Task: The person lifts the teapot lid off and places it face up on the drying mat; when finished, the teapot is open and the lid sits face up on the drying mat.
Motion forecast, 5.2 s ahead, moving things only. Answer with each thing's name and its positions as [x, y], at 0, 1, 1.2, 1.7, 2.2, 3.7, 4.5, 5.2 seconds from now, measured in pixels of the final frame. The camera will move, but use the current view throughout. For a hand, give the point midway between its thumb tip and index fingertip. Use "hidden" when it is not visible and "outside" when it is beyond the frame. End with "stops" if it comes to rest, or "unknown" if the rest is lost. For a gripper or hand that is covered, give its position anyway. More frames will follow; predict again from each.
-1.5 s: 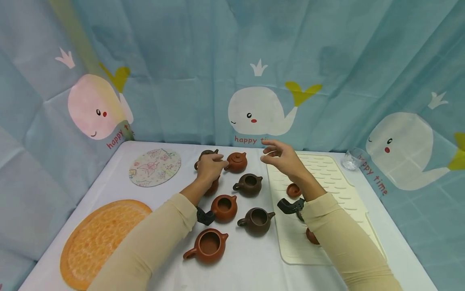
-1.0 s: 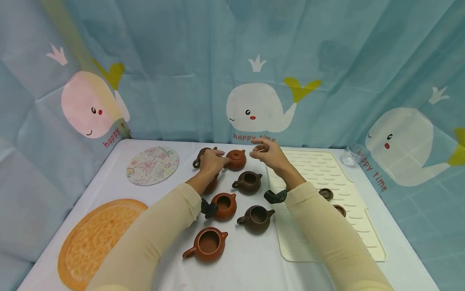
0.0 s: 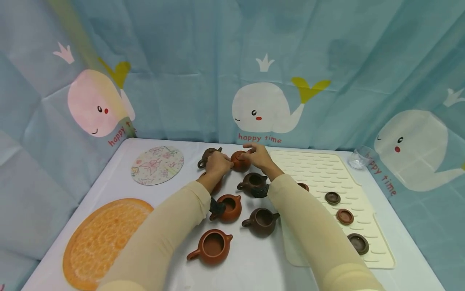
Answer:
small red clay teapot lid: [240, 156] [239, 156] [238, 156] [239, 151] [242, 150] [284, 149] [316, 158] [327, 167]
right hand: [237, 151] [235, 154] [236, 154] [238, 150] [241, 150] [276, 149] [310, 158] [321, 166]

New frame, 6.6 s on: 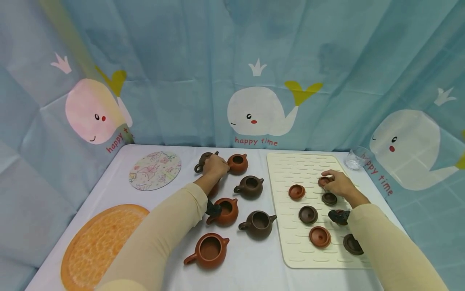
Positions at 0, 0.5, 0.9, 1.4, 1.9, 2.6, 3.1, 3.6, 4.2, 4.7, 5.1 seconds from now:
left hand: [223, 168] [223, 164] [219, 158] [209, 156] [195, 157] [190, 164] [191, 165] stops
right hand: [321, 182] [326, 174] [328, 171] [324, 166] [311, 165] [279, 155] [250, 146] [229, 147] [215, 150] [208, 153] [204, 154]

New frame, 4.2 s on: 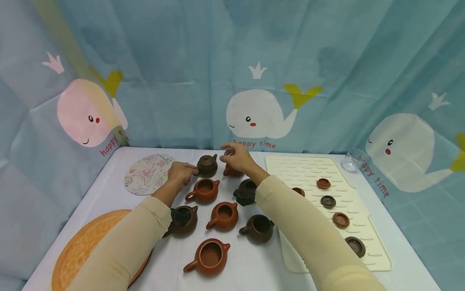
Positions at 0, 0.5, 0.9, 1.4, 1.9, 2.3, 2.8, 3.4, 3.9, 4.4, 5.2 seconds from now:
small dark brown teapot lid: [206, 161] [206, 161] [205, 161] [205, 161] [205, 160] [204, 159] [204, 156] [208, 155] [209, 153] [218, 148] [241, 153]
right hand: [215, 153] [207, 156] [203, 157] [200, 157] [198, 158] [199, 157] [201, 157] [205, 148] [206, 147] [215, 148] [236, 154]

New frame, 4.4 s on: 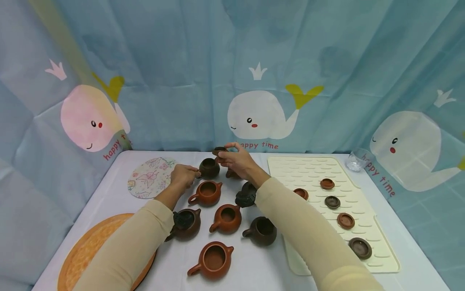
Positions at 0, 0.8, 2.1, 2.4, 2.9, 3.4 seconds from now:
small dark brown teapot lid: [219, 150] [243, 155] [289, 163] [293, 166] [297, 173] [299, 178]
right hand: [216, 150] [238, 156] [285, 163] [289, 167] [293, 173] [295, 180]

